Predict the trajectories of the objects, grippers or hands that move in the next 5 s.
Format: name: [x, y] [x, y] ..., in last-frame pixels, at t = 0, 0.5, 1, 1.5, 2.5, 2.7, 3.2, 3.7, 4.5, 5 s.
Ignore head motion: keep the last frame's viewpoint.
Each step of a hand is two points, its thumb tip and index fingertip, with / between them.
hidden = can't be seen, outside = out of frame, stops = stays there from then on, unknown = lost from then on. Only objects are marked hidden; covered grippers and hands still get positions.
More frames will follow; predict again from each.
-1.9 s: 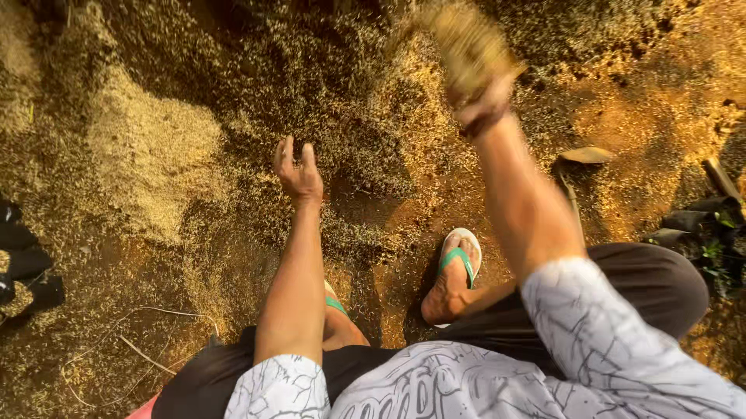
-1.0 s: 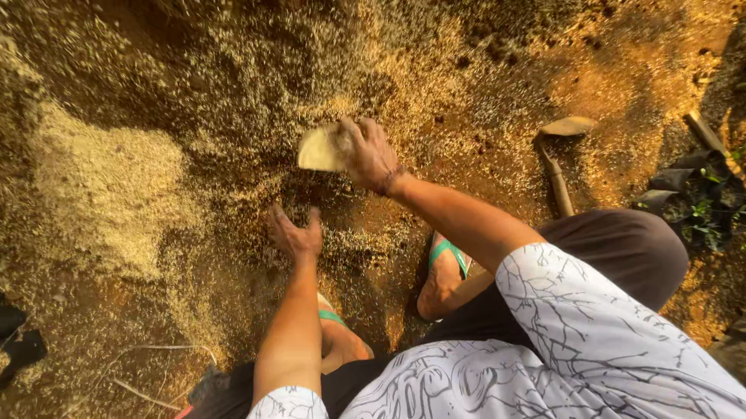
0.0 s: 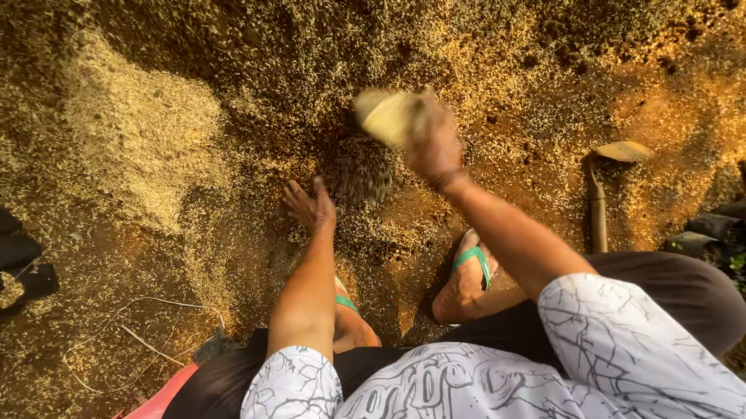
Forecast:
yellowish plastic scoop: [390, 118] [367, 157] [417, 158] [380, 174] [391, 141] [340, 146] [304, 174] [392, 132] [464, 90] [327, 179]
left hand: [316, 172]/[285, 176] [318, 167]/[290, 169] [310, 158]/[281, 161] [352, 140]/[354, 128] [333, 137]/[351, 145] [323, 147]/[332, 139] [231, 181]/[167, 153] [231, 184]/[168, 147] [247, 168]/[199, 142] [269, 148]/[221, 118]
right hand: [413, 128]/[419, 94] [393, 169]/[399, 132] [438, 162]/[436, 155] [398, 182]/[393, 184] [413, 175]/[433, 119] [386, 167]/[386, 122] [315, 162]/[336, 165] [386, 131]/[412, 120] [457, 97]/[486, 73] [330, 163]/[357, 166]

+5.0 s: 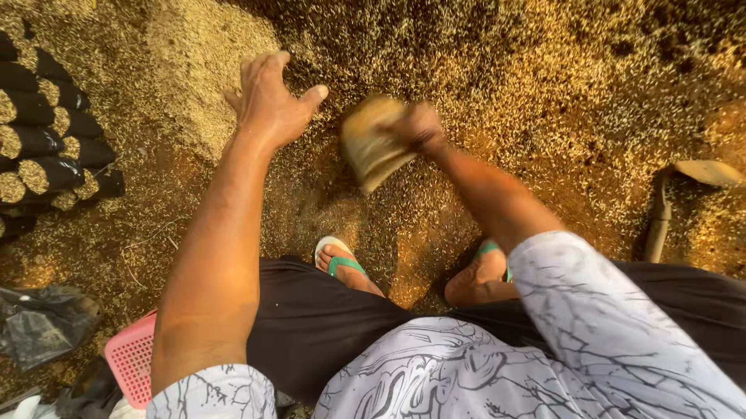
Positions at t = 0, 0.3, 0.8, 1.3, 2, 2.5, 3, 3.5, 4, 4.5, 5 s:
yellowish plastic scoop: [375, 140] [529, 35] [504, 83] [602, 228] [599, 241] stops
small hand hoe with wooden handle: [663, 204] [663, 204] [663, 204] [663, 204] [695, 202] [647, 64] [456, 131] [444, 114] [483, 89] [497, 117] [474, 159]
left hand: [323, 93]/[282, 57] [309, 98]/[270, 66] [326, 96]/[289, 60] [325, 110]/[293, 76] [337, 150]/[308, 109] [329, 106]/[295, 59] [305, 114]/[269, 56] [313, 110]/[277, 62] [301, 113]/[265, 70] [303, 112]/[271, 72] [323, 111]/[295, 65]
right hand: [381, 123]/[407, 131] [531, 16]/[554, 19] [515, 61]/[541, 72] [612, 202]/[633, 205] [674, 225]/[682, 221] [633, 104]/[639, 106] [459, 144]/[446, 148] [441, 127]/[428, 139] [454, 96]/[453, 100] [469, 127]/[479, 123] [457, 172]/[465, 169]

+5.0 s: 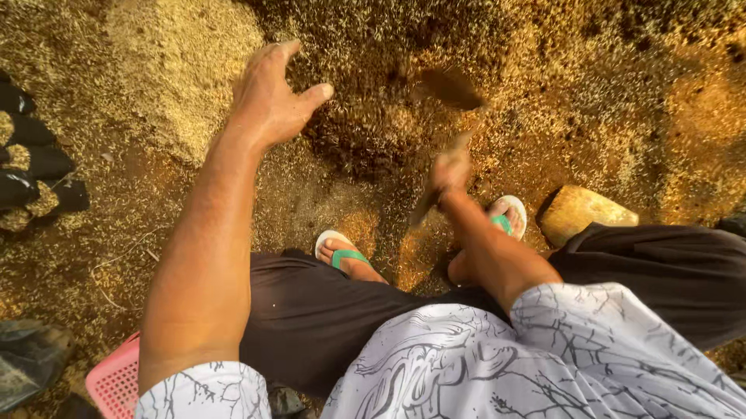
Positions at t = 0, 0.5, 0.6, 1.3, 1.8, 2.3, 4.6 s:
small hand hoe with wooden handle: [462, 142] [434, 179] [437, 165] [499, 170] [434, 152] [301, 162] [335, 154]
left hand: [325, 94]/[290, 47] [333, 84]/[295, 38] [337, 88]/[302, 42] [319, 100]/[281, 53] [315, 97]/[275, 49] [283, 114]/[231, 60] [223, 232]/[183, 222]
right hand: [443, 157]/[449, 154] [412, 189]/[417, 187] [420, 177]/[426, 176] [453, 175]/[453, 178] [412, 168]/[421, 161] [314, 177]/[323, 169] [356, 169]/[353, 157]

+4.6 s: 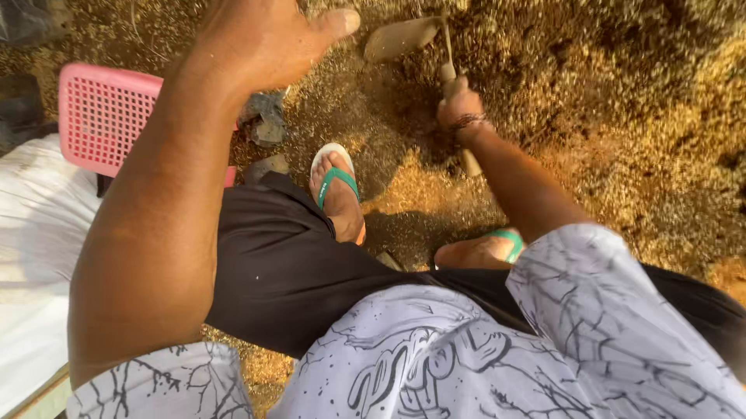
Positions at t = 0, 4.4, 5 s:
small hand hoe with wooden handle: [448, 70] [520, 123] [655, 142]
left hand: [351, 22]/outside outside outside
right hand: [452, 100]/[457, 88] [539, 147]/[532, 152] [626, 163]/[636, 161]

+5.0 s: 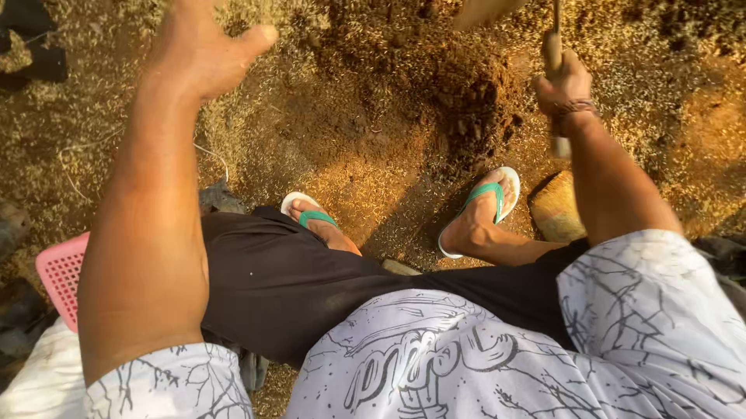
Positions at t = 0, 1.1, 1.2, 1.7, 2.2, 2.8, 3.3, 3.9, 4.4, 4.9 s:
small hand hoe with wooden handle: [552, 44] [497, 116] [522, 129] [485, 110] [423, 122] [523, 144] [507, 168] [447, 176] [491, 170] [447, 194]
left hand: [272, 36]/outside [364, 37]/outside [364, 40]/outside [358, 34]/outside [317, 58]/outside [430, 66]/[417, 6] [431, 186]/[435, 175] [374, 180]/[387, 171] [419, 163]/[430, 156] [375, 178]/[388, 175]
right hand: [540, 75]/[548, 68] [466, 124]/[479, 126] [493, 118]/[503, 122] [456, 119]/[467, 122] [398, 127]/[405, 132] [496, 143]/[492, 143] [491, 155]/[485, 159] [436, 164]/[449, 182] [494, 150]/[495, 167] [444, 176]/[460, 203]

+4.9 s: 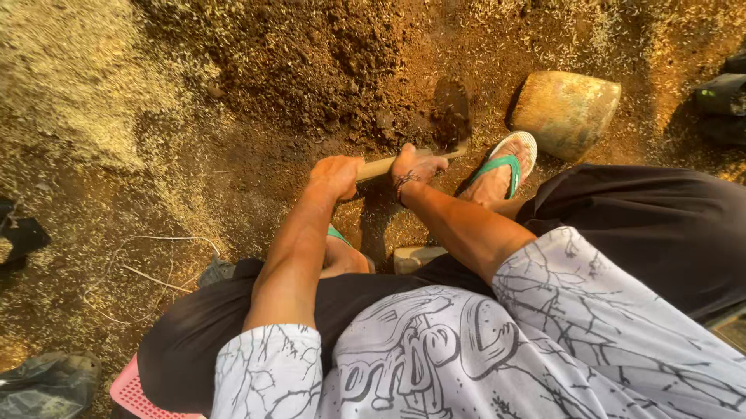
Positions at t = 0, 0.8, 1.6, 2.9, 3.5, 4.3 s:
small hand hoe with wooden handle: [425, 158] [418, 115] [357, 128] [335, 148] [378, 186] [380, 97]
left hand: [348, 181]/[358, 171] [327, 159]/[338, 149] [272, 180]/[284, 164] [243, 188]/[251, 179] [287, 199]/[297, 196] [319, 150]/[321, 146]
right hand: [415, 141]/[445, 158] [397, 113]/[417, 118] [341, 119]/[357, 127] [354, 140]/[347, 156] [393, 185]/[383, 202] [360, 104]/[365, 114]

